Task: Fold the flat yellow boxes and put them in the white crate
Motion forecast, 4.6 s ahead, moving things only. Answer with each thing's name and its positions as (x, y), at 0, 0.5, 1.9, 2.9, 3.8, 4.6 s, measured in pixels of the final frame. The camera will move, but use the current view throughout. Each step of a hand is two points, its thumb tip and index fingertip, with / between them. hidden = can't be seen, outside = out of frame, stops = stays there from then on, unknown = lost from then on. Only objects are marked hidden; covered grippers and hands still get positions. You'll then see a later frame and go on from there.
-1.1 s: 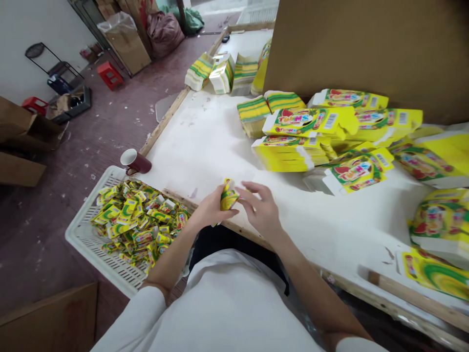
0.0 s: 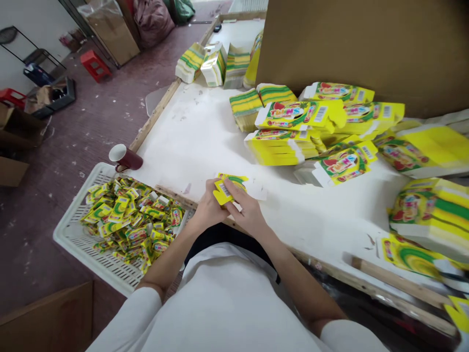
left hand: (229, 203)/(229, 187) (227, 200)/(223, 180) (223, 194)/(225, 178) (226, 205)/(230, 186) (224, 200)/(224, 181) (218, 188)/(208, 182)
right hand: (227, 201)/(222, 180) (231, 190)/(228, 181) (236, 192)/(235, 189) (227, 201)/(224, 185) (237, 195)/(228, 189) (237, 199)/(228, 192)

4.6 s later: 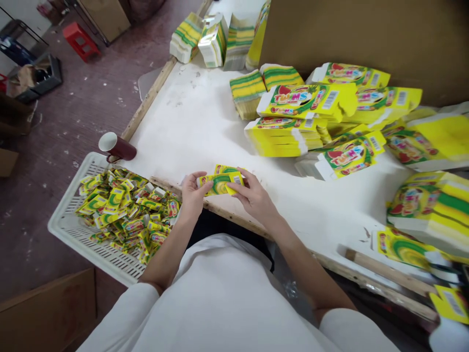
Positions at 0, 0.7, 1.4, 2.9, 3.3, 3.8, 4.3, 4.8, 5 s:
small yellow and green box: (228, 169) (228, 169) (228, 179) (220, 184) (226, 191) (228, 196) (230, 201) (227, 183) (223, 186)
left hand: (215, 181)/(204, 175) (218, 184)/(213, 177) (177, 189)/(166, 180) (230, 196)/(216, 169) (234, 203)/(227, 173) (230, 200)/(224, 180) (226, 203)/(230, 188) (224, 197)/(221, 175) (223, 196)/(221, 178)
right hand: (234, 192)/(225, 185) (228, 189)/(235, 161) (233, 189)/(241, 180) (236, 187)/(234, 181) (237, 179)/(236, 184) (242, 179)/(240, 187) (230, 196)/(226, 184) (236, 187)/(230, 171) (231, 192)/(225, 177)

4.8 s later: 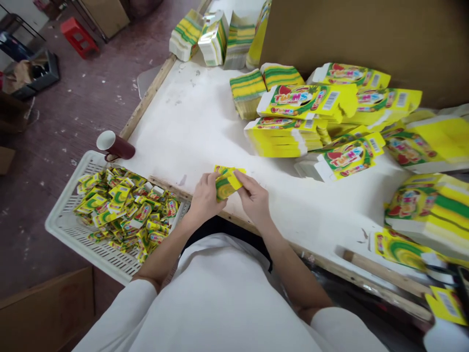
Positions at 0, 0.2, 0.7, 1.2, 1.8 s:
right hand: (235, 187)/(230, 172) (230, 193)/(224, 177) (231, 194)/(226, 184) (237, 194)/(229, 191) (237, 196)/(228, 194)

